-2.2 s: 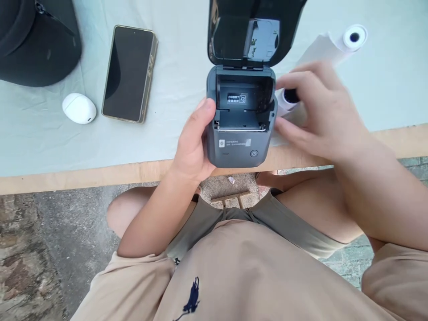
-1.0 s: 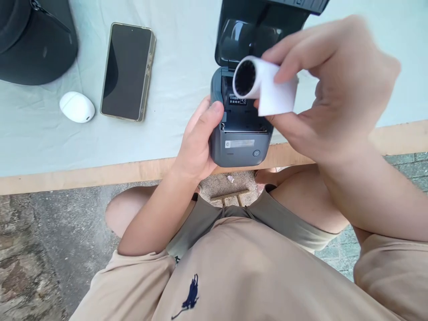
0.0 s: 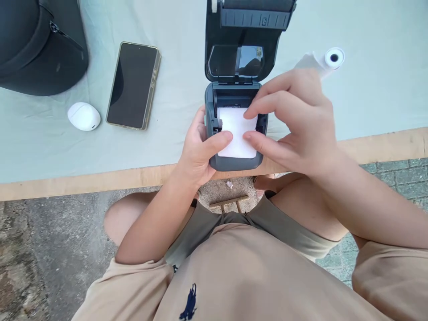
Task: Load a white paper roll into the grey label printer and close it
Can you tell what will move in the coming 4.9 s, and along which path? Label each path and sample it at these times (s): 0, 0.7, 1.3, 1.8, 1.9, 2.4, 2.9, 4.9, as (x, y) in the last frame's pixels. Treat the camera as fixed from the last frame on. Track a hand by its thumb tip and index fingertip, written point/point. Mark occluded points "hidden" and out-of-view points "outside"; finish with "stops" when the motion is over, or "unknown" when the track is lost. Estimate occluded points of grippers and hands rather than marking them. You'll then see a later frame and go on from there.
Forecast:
grey label printer: (235, 123) (241, 125) (239, 125) (238, 124) (240, 123) (246, 126) (238, 126) (242, 125)
white paper roll with wide black core: (237, 122) (246, 149) (243, 149) (236, 148) (239, 135) (246, 123) (341, 70) (302, 101)
white paper roll with narrow core: (328, 62) (328, 62) (328, 62) (328, 62) (328, 62) (328, 62) hidden (264, 102)
left hand: (234, 128)/(225, 105) (242, 142)/(224, 95) (203, 102)/(238, 103) (206, 106)/(230, 103) (204, 101)/(236, 105) (229, 111)/(239, 101) (214, 107)/(233, 105) (236, 121)/(234, 101)
right hand: (250, 132)/(252, 114) (255, 131)/(247, 92) (270, 106)/(251, 82) (255, 146)/(251, 84) (264, 125)/(275, 71) (253, 126)/(252, 108) (361, 53)/(300, 72) (266, 118)/(263, 87)

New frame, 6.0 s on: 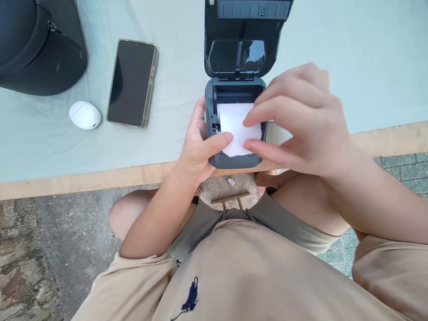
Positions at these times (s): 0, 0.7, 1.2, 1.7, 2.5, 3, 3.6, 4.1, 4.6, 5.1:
grey label printer: (236, 121) (243, 124) (241, 123) (240, 120) (242, 123) stops
white paper roll with wide black core: (290, 103) (290, 103) (290, 103) (290, 103) (290, 103) (290, 103) (290, 103) (290, 103) (290, 103) (321, 83)
white paper roll with narrow core: (239, 119) (246, 153) (245, 151) (242, 146) (244, 118) (253, 121) (369, 49) (331, 69) (342, 59) (342, 59)
left hand: (236, 128)/(223, 98) (242, 151)/(223, 99) (236, 117)/(235, 102) (204, 99)/(231, 97) (218, 100)/(237, 100) (226, 106)/(236, 97) (223, 106)/(240, 95) (223, 106)/(235, 91) (225, 108)/(238, 94) (221, 104)/(235, 93)
right hand: (247, 144)/(248, 128) (273, 111)/(267, 95) (250, 131)/(246, 100) (257, 127)/(248, 89) (275, 97)/(269, 91) (261, 126)/(250, 101) (329, 67)/(329, 50) (303, 98)/(323, 54) (290, 119)/(287, 87) (329, 87)/(317, 62)

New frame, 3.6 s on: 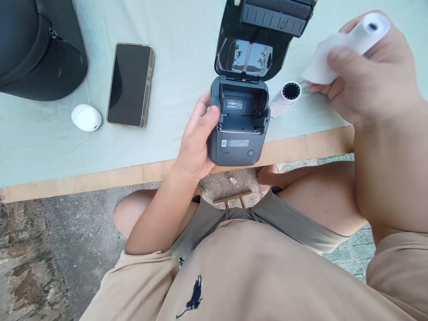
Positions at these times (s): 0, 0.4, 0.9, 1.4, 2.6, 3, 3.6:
white paper roll with wide black core: (286, 97) (286, 97) (286, 97) (314, 74) (237, 119) (237, 117) (238, 147)
white paper roll with narrow core: (361, 37) (326, 60) (333, 48) stops
left hand: (217, 101)/(233, 90) (217, 101)/(228, 86) (218, 103)/(231, 89) (214, 100)/(228, 89) (232, 118)/(223, 94) (240, 131)/(215, 82) (235, 118)/(224, 93)
right hand: (322, 58)/(322, 42) (299, 91)/(317, 46) (285, 112)/(281, 80) (319, 76)/(307, 53) (245, 135)/(247, 126) unknown

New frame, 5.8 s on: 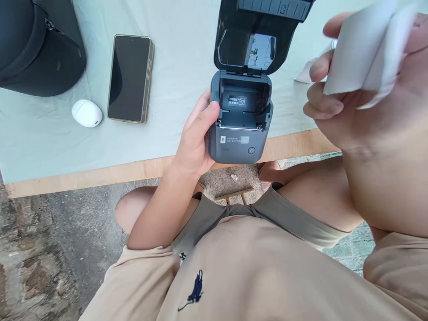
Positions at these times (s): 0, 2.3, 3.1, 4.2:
grey label printer: (240, 117) (235, 110) (230, 111) (237, 113)
white paper roll with wide black core: (358, 49) hidden hidden (292, 89)
white paper roll with narrow core: (332, 46) hidden (226, 106) (240, 114)
left hand: (218, 97)/(233, 88) (209, 87)/(225, 85) (221, 102)/(218, 87) (236, 140)/(226, 96)

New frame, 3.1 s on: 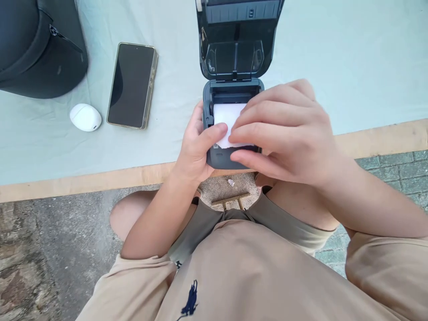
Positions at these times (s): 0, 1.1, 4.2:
grey label printer: (233, 123) (240, 125) (243, 125)
white paper roll with narrow core: (230, 119) (242, 126) hidden
left hand: (225, 115)/(222, 100) (239, 151)/(229, 108) (220, 108)/(241, 103)
right hand: (237, 148)/(242, 138) (276, 118)/(265, 97) unknown

